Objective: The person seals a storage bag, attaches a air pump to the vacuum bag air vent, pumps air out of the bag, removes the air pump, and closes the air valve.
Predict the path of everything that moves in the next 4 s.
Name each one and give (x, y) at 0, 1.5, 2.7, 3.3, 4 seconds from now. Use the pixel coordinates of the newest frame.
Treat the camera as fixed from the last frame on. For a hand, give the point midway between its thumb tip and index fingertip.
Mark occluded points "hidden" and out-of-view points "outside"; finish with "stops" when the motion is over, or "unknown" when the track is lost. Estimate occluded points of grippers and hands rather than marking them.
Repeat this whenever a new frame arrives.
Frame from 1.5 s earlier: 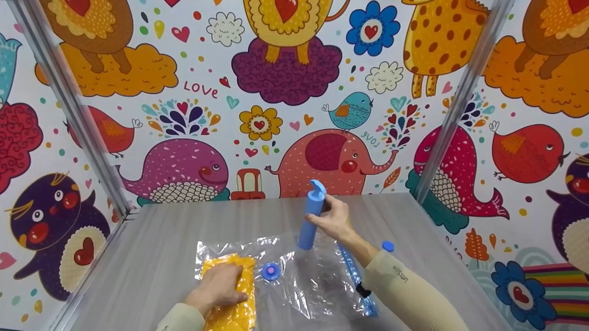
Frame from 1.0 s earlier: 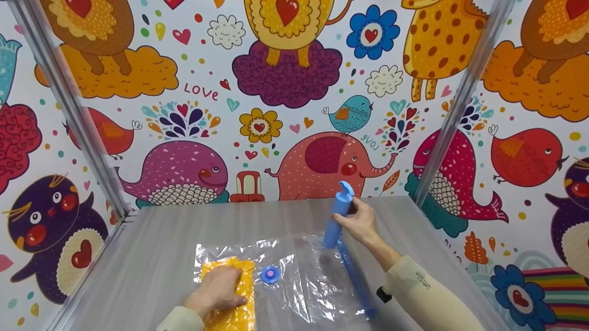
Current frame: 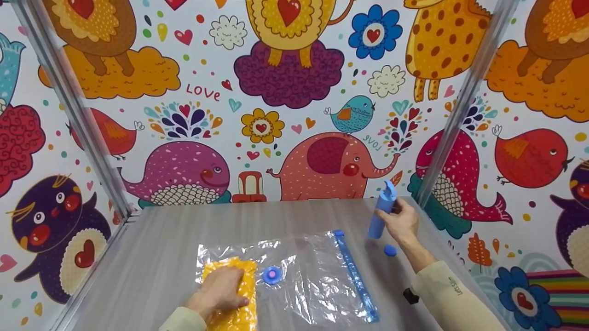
blue hand air pump: (381, 213) (414, 225) stops
right hand: (383, 208) (413, 228) (409, 238) (408, 250) (390, 251)

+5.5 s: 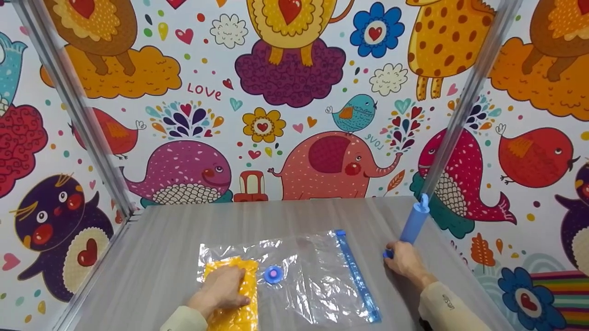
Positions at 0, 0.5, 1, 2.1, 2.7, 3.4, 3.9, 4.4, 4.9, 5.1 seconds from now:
small blue valve cap: (388, 253) (381, 252) (369, 246) (327, 246) (314, 249) (302, 252) (294, 254) (288, 259) (283, 263) (281, 264)
right hand: (385, 258) (378, 256) (364, 250) (322, 253) (310, 255) (298, 258) (290, 260) (283, 265) (279, 270) (278, 271)

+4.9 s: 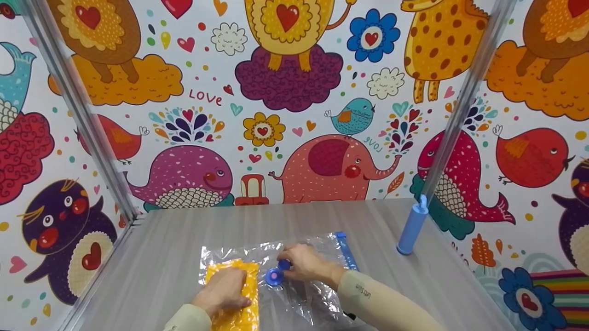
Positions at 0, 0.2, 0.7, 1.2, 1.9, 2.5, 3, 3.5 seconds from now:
small blue valve cap: (284, 265) (282, 266) (278, 269) (275, 271) stops
right hand: (280, 272) (279, 273) (276, 277) (272, 280) (276, 284) (271, 283) (270, 280) (275, 283)

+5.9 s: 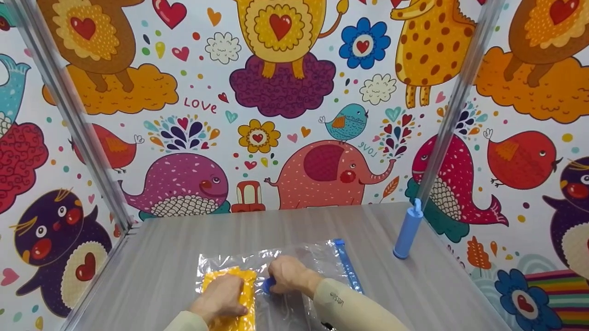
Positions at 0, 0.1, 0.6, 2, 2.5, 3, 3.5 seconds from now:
left hand: (241, 308) (242, 308) (242, 308) (242, 308) (255, 269) (277, 254) unknown
right hand: (273, 290) (273, 290) (271, 290) (272, 292) (292, 256) (297, 252) unknown

